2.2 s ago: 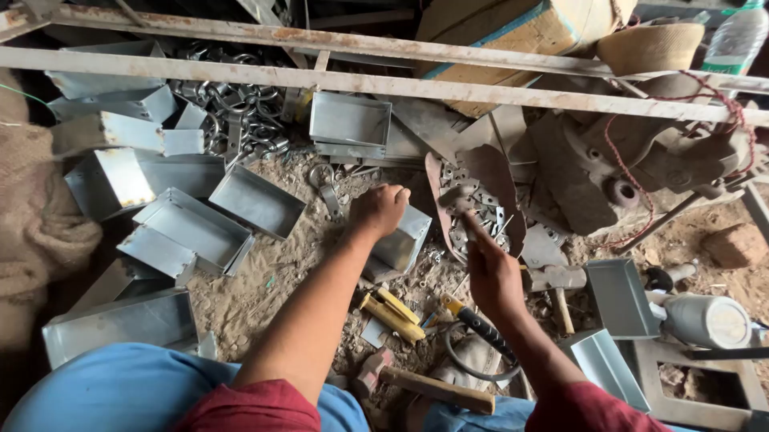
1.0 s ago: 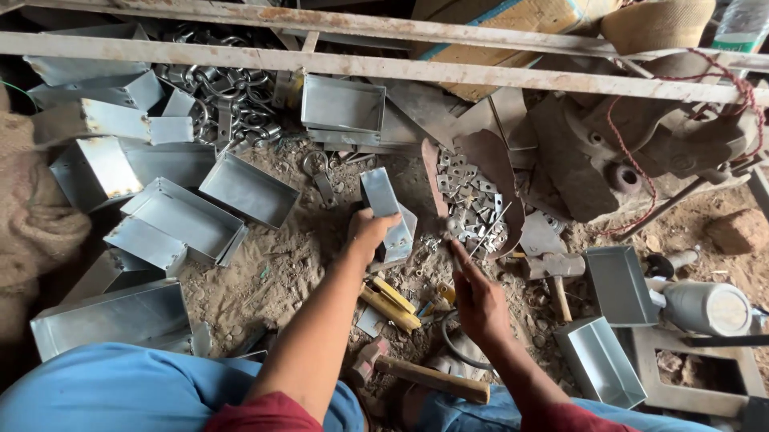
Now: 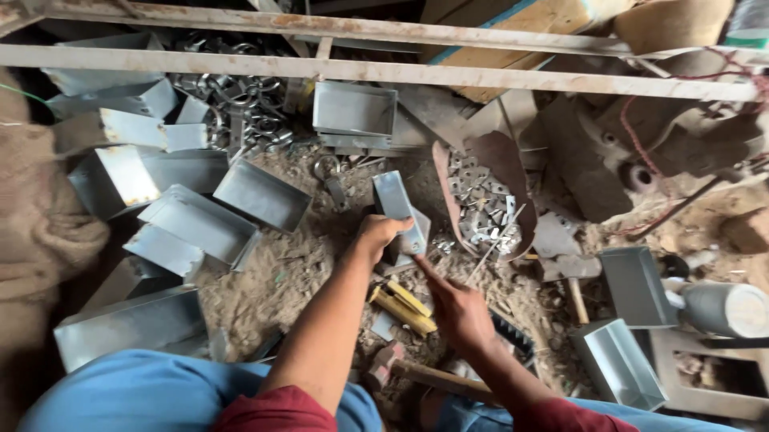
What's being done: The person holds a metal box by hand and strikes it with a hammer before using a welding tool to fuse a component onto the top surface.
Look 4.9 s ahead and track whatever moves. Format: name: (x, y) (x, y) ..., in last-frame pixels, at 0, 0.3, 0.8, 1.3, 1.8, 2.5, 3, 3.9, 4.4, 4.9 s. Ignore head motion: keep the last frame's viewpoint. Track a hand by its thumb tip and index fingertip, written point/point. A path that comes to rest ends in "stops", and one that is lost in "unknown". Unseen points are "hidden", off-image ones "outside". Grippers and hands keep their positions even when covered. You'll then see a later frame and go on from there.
rectangular sheet-metal box: (396, 211) (399, 211) (398, 210) (389, 239) (390, 243) (382, 222) (390, 219) (392, 225) (389, 229) (384, 233)
small metal-handled hammer: (430, 272) (445, 262) (454, 257) (473, 245) (450, 249) (479, 247) (478, 249) (459, 241) (473, 242) (473, 253)
left hand: (414, 217)/(412, 219) (413, 217)/(408, 219) (405, 217)/(391, 201) (394, 209)/(382, 220) (396, 210)/(385, 226) (398, 223)/(385, 232) (393, 198)/(392, 201) (383, 232)/(408, 209) (384, 239)/(380, 197) (393, 203)/(382, 202)
right hand: (427, 286)/(418, 254) (449, 281)/(440, 247) (456, 274)/(449, 243) (472, 267)/(472, 232) (453, 266)/(444, 239) (482, 261)/(482, 235) (478, 266)/(477, 240) (462, 260)/(458, 232) (474, 255)/(475, 224) (469, 264)/(468, 232)

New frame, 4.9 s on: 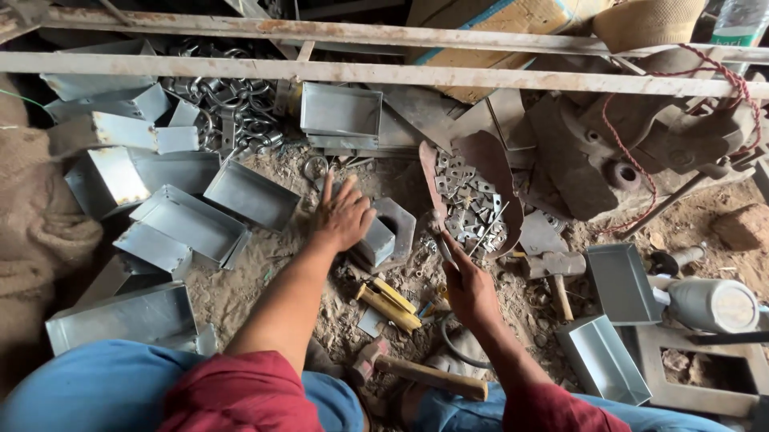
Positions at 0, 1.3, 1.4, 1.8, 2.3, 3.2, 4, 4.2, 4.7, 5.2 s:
rectangular sheet-metal box: (365, 234) (375, 220) (375, 219) (373, 219) (366, 221) (352, 200) (350, 204) (353, 205) (361, 205) (374, 192)
small metal-handled hammer: (449, 252) (420, 254) (427, 249) (436, 237) (442, 238) (378, 221) (378, 233) (363, 233) (394, 234) (467, 261)
left hand: (373, 204)/(363, 204) (380, 199)/(371, 196) (380, 200)/(371, 197) (382, 203)/(374, 198) (389, 230)/(396, 201) (397, 221)/(386, 235) (398, 221)/(387, 230) (399, 223)/(387, 230) (399, 226)/(389, 227) (396, 216)/(381, 212)
right hand: (445, 262)/(445, 231) (424, 273)/(419, 244) (432, 269)/(425, 243) (440, 253)/(438, 226) (443, 257)/(448, 225) (417, 243)/(412, 210) (419, 245)/(412, 210) (409, 249)/(404, 213) (421, 250)/(413, 217) (472, 268)/(486, 232)

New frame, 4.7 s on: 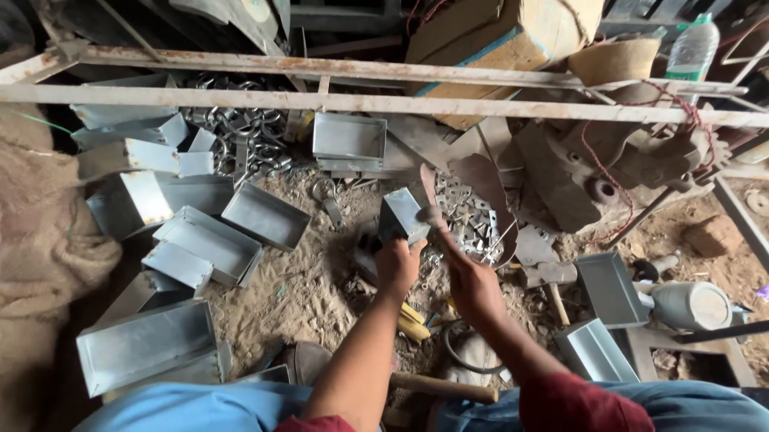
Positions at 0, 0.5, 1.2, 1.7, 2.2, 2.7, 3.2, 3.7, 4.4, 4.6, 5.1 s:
rectangular sheet-metal box: (402, 218) (413, 207) (411, 245) (398, 235) stops
small metal-handled hammer: (446, 242) (518, 276) (551, 353) (529, 318) stops
large reddish hammer with wooden handle: (430, 385) (430, 385) (430, 385) (428, 375) (432, 369) (435, 369) (435, 369) (435, 369) (427, 373) (422, 374) (483, 306)
dark steel punch: (268, 353) (268, 353) hidden hidden hidden hidden hidden hidden (286, 298) (304, 237) (389, 210)
left hand: (424, 240)/(413, 241) (419, 230)/(403, 227) (373, 248)/(371, 232) (385, 257)/(368, 246) (322, 276)/(319, 273) (348, 256)/(346, 256) (324, 254)/(318, 249) (279, 309)/(277, 306) (291, 294)/(276, 292) (305, 234)/(292, 231) (398, 213)/(387, 207)
right hand: (450, 261)/(443, 230) (496, 279)/(509, 244) (507, 321)/(507, 309) (446, 404)/(431, 370) (440, 386)/(435, 361) (439, 388)/(440, 364) (537, 312)/(551, 310) (466, 316)/(467, 311) (435, 375)/(435, 363) (434, 380)/(417, 369) (474, 337)/(488, 341)

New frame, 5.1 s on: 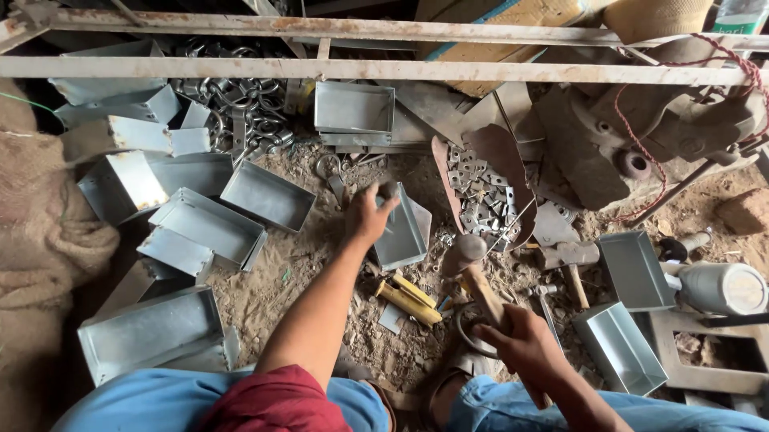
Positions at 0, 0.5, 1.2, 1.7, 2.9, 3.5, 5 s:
rectangular sheet-metal box: (395, 230) (395, 225) (398, 220) (394, 225) (390, 223) (373, 219) (416, 206)
large reddish hammer with wooden handle: (488, 300) (486, 295) (494, 292) (510, 285) (545, 284) (668, 258) (439, 375)
left hand: (399, 197)/(387, 191) (392, 201)/(384, 193) (406, 207)/(403, 201) (406, 214)/(399, 208) (403, 212)/(397, 205) (402, 211)/(399, 207) (417, 215)/(436, 201)
right hand: (477, 331)/(493, 335) (477, 321)/(487, 329) (485, 315)/(499, 329) (499, 305)/(503, 312) (527, 301)/(528, 299) (515, 233)/(512, 243) (455, 386)/(451, 387)

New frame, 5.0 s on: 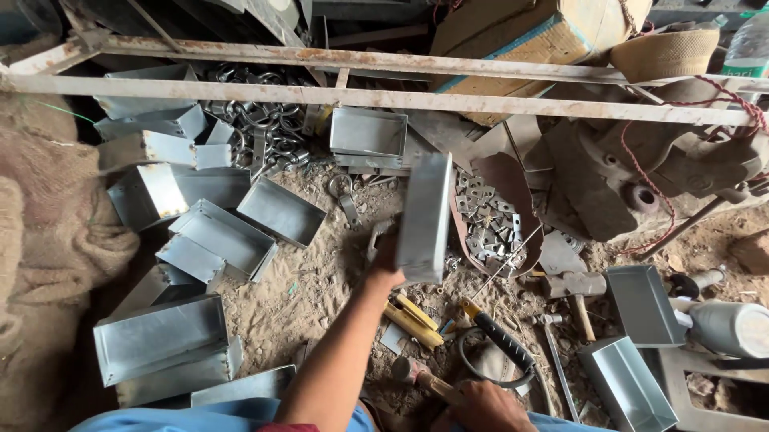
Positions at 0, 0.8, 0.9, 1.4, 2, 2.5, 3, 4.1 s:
rectangular sheet-metal box: (424, 217) (420, 237) (419, 237) (417, 241) (411, 238) (402, 246) (410, 243) (412, 245)
dark steel punch: hidden hidden hidden hidden hidden (381, 242) (375, 228) (408, 227)
left hand: (427, 231)/(446, 219) (423, 230)/(447, 222) (423, 229)/(446, 224) (415, 223)/(435, 225) (417, 221)/(437, 230) (387, 242)/(375, 252) (394, 236)/(384, 240) (418, 229)/(414, 225)

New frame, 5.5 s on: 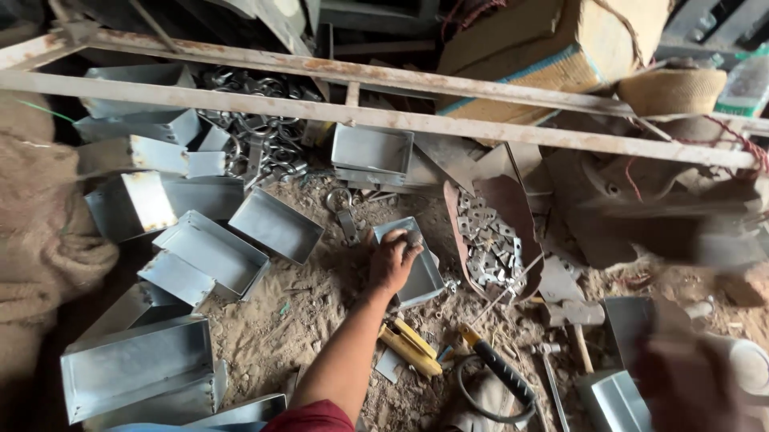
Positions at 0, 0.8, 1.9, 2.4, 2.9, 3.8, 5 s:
rectangular sheet-metal box: (411, 263) (414, 270) (416, 264) (406, 256) (408, 256) (406, 251) (403, 249)
large reddish hammer with wooden handle: (679, 306) (531, 315) (480, 286) (691, 317) hidden hidden (443, 249)
left hand: (421, 248)/(413, 241) (409, 243)/(401, 235) (420, 254)/(410, 246) (412, 243)/(404, 236) (415, 250)/(407, 240) (411, 238)/(403, 231) (407, 240)/(407, 232)
right hand: (618, 348)/(616, 361) (521, 330)/(515, 334) (471, 293)/(481, 315) (597, 324)/(585, 325) (499, 293)/(507, 294) (515, 287)/(520, 292) (442, 271)/(454, 295)

